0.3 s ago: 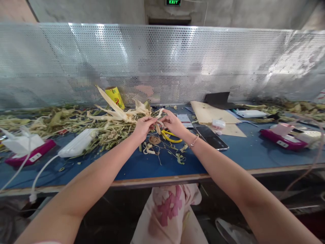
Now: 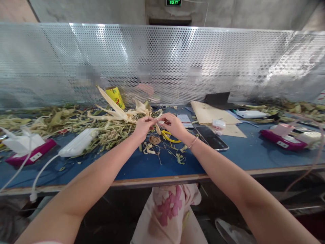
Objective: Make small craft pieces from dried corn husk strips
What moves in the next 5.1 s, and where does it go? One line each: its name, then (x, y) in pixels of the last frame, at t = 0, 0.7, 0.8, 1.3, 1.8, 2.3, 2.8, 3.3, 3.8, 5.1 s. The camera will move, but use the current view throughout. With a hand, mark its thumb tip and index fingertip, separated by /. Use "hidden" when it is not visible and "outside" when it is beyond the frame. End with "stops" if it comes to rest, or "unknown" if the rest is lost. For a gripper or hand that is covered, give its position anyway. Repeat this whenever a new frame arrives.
left hand: (159, 120)/(154, 122) (163, 124)/(162, 124) (164, 125)/(162, 125) (162, 122)/(159, 125) (160, 120)/(156, 124) (165, 127)/(162, 127) (161, 119)/(160, 126) (162, 122)/(159, 129) (162, 124)/(161, 128) (162, 123)/(160, 123)
right hand: (159, 124)/(159, 122) (162, 119)/(160, 121) (162, 119)/(160, 121) (162, 115)/(162, 123) (163, 117)/(160, 116) (160, 121)/(158, 124) (159, 124)/(158, 120) (161, 120)/(163, 122) (160, 119)/(163, 121) (160, 122)/(162, 122)

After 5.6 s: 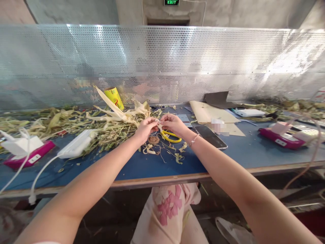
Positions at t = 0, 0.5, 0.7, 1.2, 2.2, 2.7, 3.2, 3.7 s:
left hand: (159, 122)/(158, 122) (159, 122)/(159, 122) (159, 123)/(160, 121) (161, 126)/(161, 122) (157, 126)/(160, 123) (153, 121)/(153, 119) (153, 120)/(152, 119) (154, 121)/(155, 120)
right hand: (159, 122)/(162, 121) (157, 124)/(161, 122) (157, 125)/(161, 124) (160, 125)/(163, 124) (159, 120)/(161, 122) (158, 121)/(159, 121) (156, 123)/(160, 120) (158, 115)/(159, 124)

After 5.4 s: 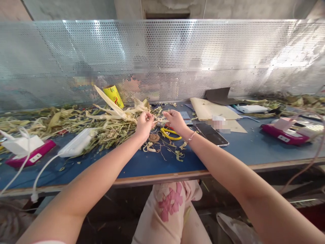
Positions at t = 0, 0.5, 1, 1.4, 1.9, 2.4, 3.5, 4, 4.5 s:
left hand: (156, 115)/(150, 117) (156, 114)/(149, 117) (157, 118)/(154, 118) stops
right hand: (162, 112)/(169, 117) (164, 109)/(163, 118) (159, 114)/(165, 119) (161, 115)/(167, 120) (159, 117)/(165, 121) (154, 120)/(163, 124) (159, 113)/(166, 118) (160, 112)/(167, 117) (159, 115)/(166, 119)

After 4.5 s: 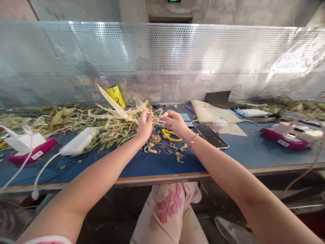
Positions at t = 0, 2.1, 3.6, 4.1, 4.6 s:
left hand: (153, 113)/(151, 117) (159, 118)/(157, 121) (156, 116)/(156, 121) unknown

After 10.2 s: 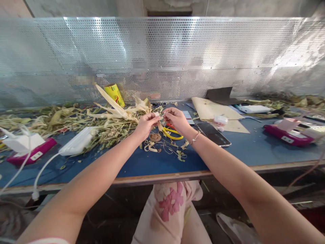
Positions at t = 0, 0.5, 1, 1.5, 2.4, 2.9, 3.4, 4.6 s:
right hand: (164, 113)/(164, 113) (162, 116)/(162, 110) (160, 118)/(160, 115) (161, 117)/(160, 116) (162, 116)/(156, 115) (163, 111)/(158, 114) (159, 116)/(158, 118) (161, 118)/(162, 116)

